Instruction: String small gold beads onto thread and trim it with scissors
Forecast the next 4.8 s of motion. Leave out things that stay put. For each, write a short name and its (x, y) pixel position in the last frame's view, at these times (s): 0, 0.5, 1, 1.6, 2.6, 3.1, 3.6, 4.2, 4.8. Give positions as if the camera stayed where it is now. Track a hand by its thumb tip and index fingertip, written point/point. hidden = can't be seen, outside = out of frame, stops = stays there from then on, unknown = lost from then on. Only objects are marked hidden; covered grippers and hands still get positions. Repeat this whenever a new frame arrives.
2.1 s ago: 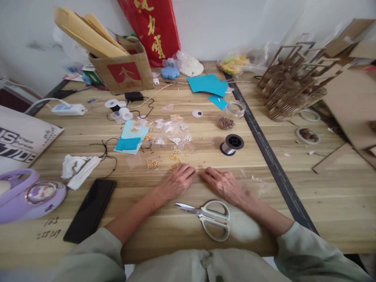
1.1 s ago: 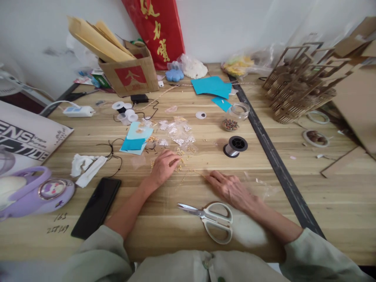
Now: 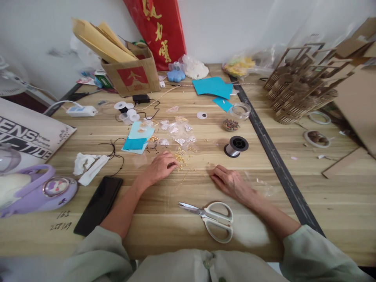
small gold bead: hidden hidden hidden hidden (176, 164) (175, 159) (175, 159) (178, 157) (177, 153)
left hand: (175, 165)/(177, 167) (171, 168)/(170, 172) (169, 161)/(169, 162) (169, 158)/(174, 160) (174, 163)/(175, 165) (175, 160)/(174, 161) (175, 160)/(174, 161) (175, 157)/(176, 158) (176, 154)/(176, 155)

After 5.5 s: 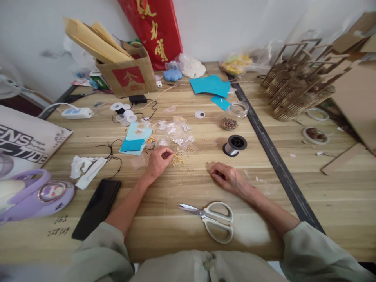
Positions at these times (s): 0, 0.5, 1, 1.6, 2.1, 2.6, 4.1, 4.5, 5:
small gold bead: (173, 154) (175, 151) (192, 167) hidden hidden hidden hidden hidden hidden
left hand: (172, 155)/(173, 155) (173, 153)/(176, 152) (191, 168)/(192, 169) (196, 186)/(201, 183) (190, 180)/(197, 176) (185, 174)/(191, 174) (182, 170)/(187, 169) stops
right hand: (214, 174)/(213, 177) (215, 172)/(213, 173) (213, 175)/(211, 176) (210, 177)/(209, 178) (205, 176)/(203, 177) (209, 178)/(204, 176) (207, 175)/(205, 178) stops

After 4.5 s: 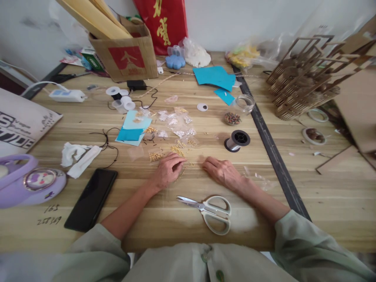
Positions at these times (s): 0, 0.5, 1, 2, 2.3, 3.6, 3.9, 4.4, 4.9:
left hand: (183, 163)/(188, 162) (183, 163)/(188, 162) (183, 163)/(188, 162) (183, 163)/(189, 163) (183, 164)/(189, 162) (184, 166)/(191, 165) (182, 163)/(189, 161) (186, 171)/(196, 167) (183, 168)/(192, 166)
right hand: (206, 168)/(206, 170) (207, 168)/(206, 170) (208, 168)/(208, 171) (206, 166)/(205, 168) (204, 169)/(203, 171) (209, 170)/(204, 171) (215, 174)/(206, 172) (216, 179)/(207, 175) (208, 184)/(202, 174)

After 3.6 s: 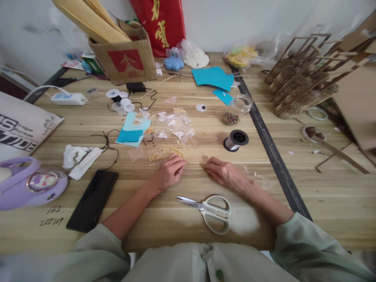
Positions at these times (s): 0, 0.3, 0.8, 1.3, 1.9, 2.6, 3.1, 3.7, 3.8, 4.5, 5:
left hand: (183, 166)/(190, 165) (181, 163)/(188, 162) (185, 171)/(195, 167) (182, 168)/(192, 166) (182, 172)/(182, 175) (178, 183)/(174, 182) (177, 182)/(174, 185) (175, 180)/(173, 184) (175, 178)/(176, 181) (193, 176)/(199, 166) (193, 175)/(199, 166)
right hand: (208, 170)/(203, 171) (214, 173)/(206, 172) (215, 178)/(206, 175) (208, 183)/(201, 174) (208, 182)/(202, 175) (205, 182)/(197, 171) (196, 181)/(191, 164) (204, 181)/(199, 162) (207, 183)/(201, 164) (205, 190)/(201, 171) (205, 193)/(201, 174)

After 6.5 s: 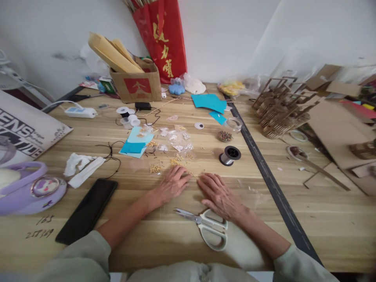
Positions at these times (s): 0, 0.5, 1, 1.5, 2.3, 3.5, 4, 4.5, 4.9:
thin clear thread with gold beads: (193, 175) (193, 175) (191, 176) (190, 175) (188, 173) (181, 176) (182, 176) stops
left hand: (188, 184)/(192, 178) (187, 182)/(192, 176) (183, 176)/(182, 179) (180, 178)/(172, 186) (180, 177)/(180, 178) (179, 182)/(179, 185) (180, 179)/(180, 182) (186, 178)/(182, 177) (186, 181)/(183, 179)
right hand: (200, 204)/(197, 182) (202, 205)/(198, 183) (204, 210)/(198, 192) (202, 224)/(210, 228) (204, 224)/(202, 216) (186, 182)/(182, 180) (185, 180)/(184, 181) stops

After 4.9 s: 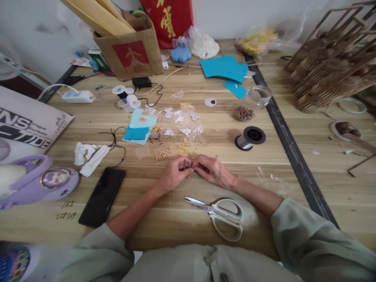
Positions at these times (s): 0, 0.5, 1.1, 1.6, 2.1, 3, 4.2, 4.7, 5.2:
left hand: (195, 171)/(192, 168) (189, 169)/(189, 171) (188, 167)/(188, 169) (191, 168)/(191, 170) (192, 169)/(190, 170) (191, 168)/(191, 170) (192, 168)/(192, 169) (194, 169)/(193, 168) (190, 165)/(192, 167)

